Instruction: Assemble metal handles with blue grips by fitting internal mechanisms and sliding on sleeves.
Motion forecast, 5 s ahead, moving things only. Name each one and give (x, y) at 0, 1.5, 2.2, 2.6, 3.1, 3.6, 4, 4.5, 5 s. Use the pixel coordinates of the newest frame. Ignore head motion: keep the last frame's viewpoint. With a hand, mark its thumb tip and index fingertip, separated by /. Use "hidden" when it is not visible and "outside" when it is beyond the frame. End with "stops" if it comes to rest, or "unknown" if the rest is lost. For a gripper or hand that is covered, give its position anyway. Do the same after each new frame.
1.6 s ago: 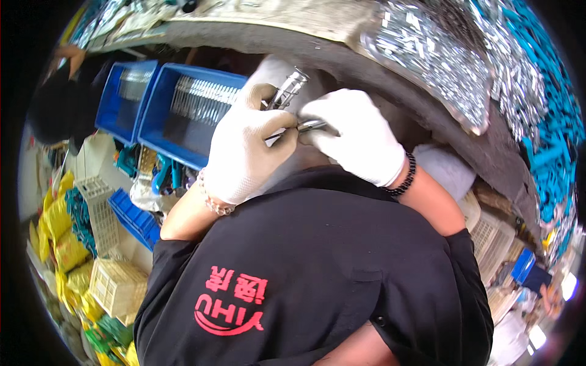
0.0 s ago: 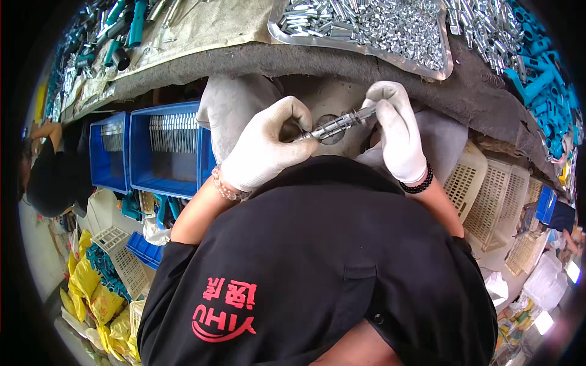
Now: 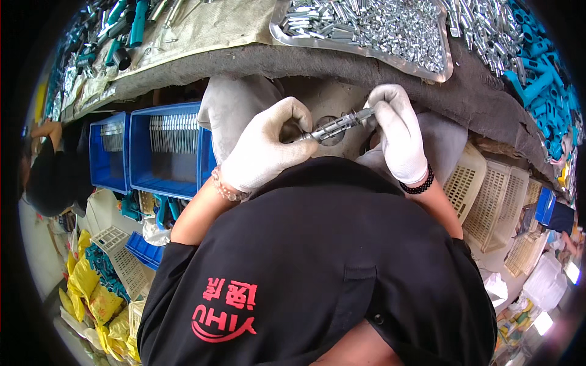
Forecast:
steel barrel with coil spring: (316, 135) (262, 142) (262, 146) (264, 151) (261, 156) (189, 179) (141, 197) (185, 137) (186, 133)
thin steel rod with thick head: (363, 114) (303, 115) (302, 121) (302, 126) (299, 131) (264, 118) (179, 148) hidden hidden
left hand: (310, 149)/(305, 132) (256, 156)/(244, 151) (258, 153)/(257, 144) (256, 165)/(280, 133) (255, 167)/(281, 138) (184, 187)/(191, 160) (142, 198)/(140, 194) (191, 135)/(189, 132) (200, 130)/(199, 129)
right hand: (372, 110)/(366, 111) (319, 113)/(316, 99) (316, 112)/(314, 106) (315, 118)/(313, 111) (315, 124)/(312, 115) (295, 93)/(292, 94) (184, 145)/(186, 140) (269, 121)/(258, 109) (329, 122)/(321, 112)

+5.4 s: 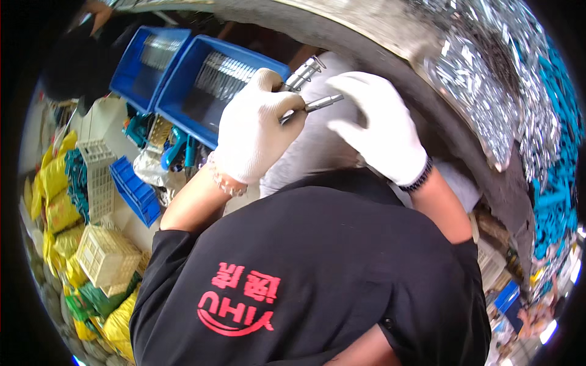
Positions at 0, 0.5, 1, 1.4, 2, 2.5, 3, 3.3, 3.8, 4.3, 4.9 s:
steel barrel with coil spring: (291, 84) (376, 130) (396, 159) (391, 161) (380, 147) (296, 126) (296, 119) (322, 125) (343, 139) (370, 168) (366, 168)
thin steel rod with thick head: (313, 106) (463, 167) (446, 165) (428, 164) (418, 146) (340, 103) (339, 93) (368, 103) (394, 128) hidden hidden
blue slotted plastic sleeve: hidden hidden outside outside outside outside outside outside (452, 163) (423, 176) (418, 154)
left hand: (297, 114)/(298, 105) (367, 144)/(377, 116) (389, 161)/(390, 146) (390, 164)/(381, 151) (377, 150)/(373, 138) (294, 130)/(295, 124) (292, 121)/(296, 114) (316, 128)/(320, 121) (341, 131)/(341, 129) (395, 152)/(389, 156) (421, 160)/(411, 155)
right hand: (339, 124)/(338, 91) (469, 171)/(473, 168) (436, 165)/(442, 160) (437, 159)/(429, 159) (424, 145)/(423, 139) outside outside outside (465, 163)/(466, 148) (429, 177)/(432, 168) (450, 133)/(458, 123)

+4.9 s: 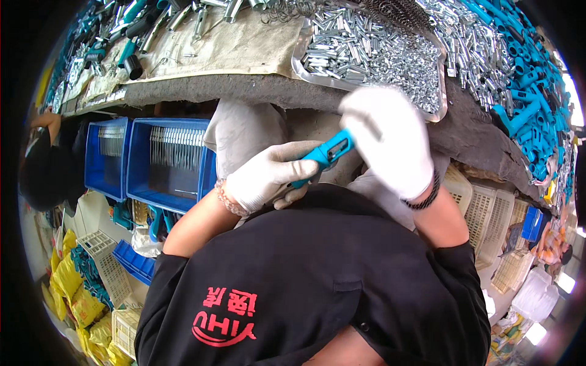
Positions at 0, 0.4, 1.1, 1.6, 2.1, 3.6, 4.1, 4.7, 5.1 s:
steel barrel with coil spring: (280, 190) (281, 194) (280, 195) hidden hidden (338, 158) (338, 166) (322, 176) (308, 191)
blue slotted plastic sleeve: (323, 156) (321, 150) (312, 154) (324, 168) (343, 170) (376, 97) (380, 103) (358, 110) (345, 119)
small steel insert: hidden (370, 60) (325, 149) (337, 159) (350, 169) hidden hidden hidden hidden
small steel retaining pin: hidden hidden hidden hidden hidden (410, 87) (380, 112) (365, 122) (357, 125)
left hand: (321, 163)/(331, 156) (315, 161)/(324, 152) (311, 160)/(321, 155) (319, 176)/(331, 164) (340, 180)/(342, 164) (359, 98)/(366, 91) (366, 116)/(365, 90) (354, 120)/(360, 109) (319, 93)/(359, 139)
right hand: (350, 118)/(352, 105) (355, 57)/(359, 54) (336, 153)/(338, 147) (338, 174)/(344, 168) (350, 178)/(361, 165) (418, 90)/(414, 81) (382, 122)/(387, 109) (370, 129)/(369, 119) (362, 130)/(365, 120)

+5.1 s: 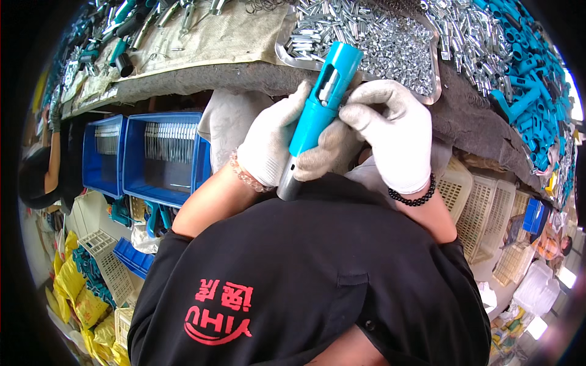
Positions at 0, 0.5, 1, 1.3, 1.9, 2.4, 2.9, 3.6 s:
steel barrel with coil spring: (291, 178) (270, 185) (197, 142) (153, 164) (191, 169) (221, 174) (290, 175) hidden
blue slotted plastic sleeve: (325, 99) (321, 121) (162, 87) (121, 154) (159, 130) (239, 107) (346, 127) (322, 157)
black ribbed grip sleeve: (124, 64) (124, 64) (124, 64) (124, 64) (125, 47) (299, 31) (399, 74) (364, 127)
left hand: (300, 76)/(343, 121) (286, 95)/(346, 136) (140, 92)/(180, 84) (114, 157)/(127, 143) (145, 133)/(165, 130) (220, 101)/(253, 112) (341, 126)/(346, 130) (334, 121)/(349, 139)
right hand: (347, 112)/(349, 101) (334, 144)/(311, 105) (191, 156)/(209, 165) (129, 115)/(136, 98) (134, 61)/(134, 45) outside/(319, 7) (414, 71)/(401, 43) (343, 131)/(358, 93)

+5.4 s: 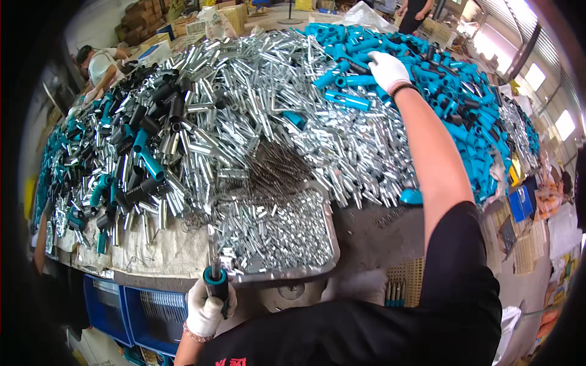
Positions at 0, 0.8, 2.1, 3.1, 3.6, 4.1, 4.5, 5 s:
blue slotted plastic sleeve: (215, 276) (254, 291) hidden hidden hidden hidden hidden hidden
black ribbed grip sleeve: (217, 290) (243, 303) (276, 331) (269, 333) (270, 333) (265, 333) (284, 335) (273, 325)
dark coil spring: (214, 253) (266, 283) hidden hidden hidden hidden hidden hidden
blue pistol-grip handle: (375, 66) (317, 263) (328, 330) (313, 313) (316, 333) (301, 334) (326, 337) (303, 331)
left hand: (216, 304)/(226, 282) (255, 324)/(239, 290) (276, 345)/(263, 321) (277, 348)/(265, 323) (284, 352)/(274, 327) (269, 346)/(265, 324) (283, 346)/(281, 322) (282, 340)/(287, 322)
right hand: (372, 64)/(370, 56) (305, 275)/(301, 247) (307, 324)/(300, 311) (323, 330)/(328, 306) (358, 363)/(325, 337) (346, 343)/(322, 338) (340, 335)/(318, 328) outside

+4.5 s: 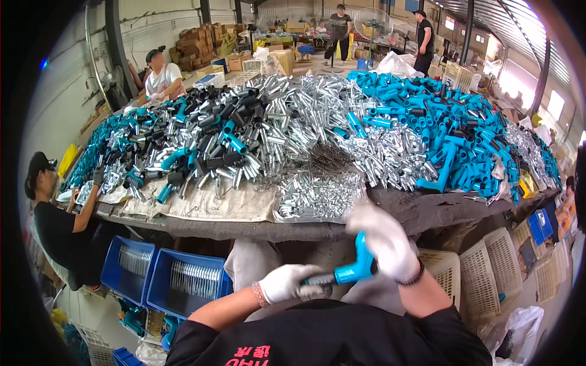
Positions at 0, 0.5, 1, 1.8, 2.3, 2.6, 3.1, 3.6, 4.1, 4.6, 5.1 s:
steel barrel with coil spring: hidden hidden hidden (301, 243) (312, 257) (318, 268) (316, 270) (312, 269) (315, 268) stops
blue slotted plastic sleeve: hidden hidden hidden (273, 247) (279, 259) (284, 270) (281, 272) (279, 270) (282, 270) stops
black ribbed grip sleeve: (320, 280) (313, 265) (325, 281) (250, 248) (253, 259) (253, 269) (251, 273) (249, 269) (253, 269) (255, 268) (258, 268)
blue pistol-grip handle: (360, 263) (343, 244) (346, 250) (229, 250) (229, 259) (222, 267) (221, 271) (221, 266) (226, 268) (228, 267) (231, 267)
threaded steel nozzle: hidden hidden hidden (372, 165) (337, 253) (342, 266) (341, 268) (336, 267) (340, 267) stops
left hand: (317, 288)/(318, 270) (319, 276)/(324, 268) (334, 291)/(332, 281) (277, 243)/(287, 234) (290, 256)/(298, 246) (296, 271)/(303, 257) (295, 276)/(301, 262) (291, 269)/(298, 257) (295, 268)/(301, 256) stops
right hand: (373, 233)/(358, 220) (375, 266)/(363, 251) (344, 255)/(327, 236) (370, 168)/(370, 160) (335, 261)/(335, 251) (342, 257)/(337, 249) (342, 259)/(337, 252) (336, 270)/(334, 256) (341, 263)/(340, 247) (344, 268)/(343, 251) (340, 268)/(339, 264)

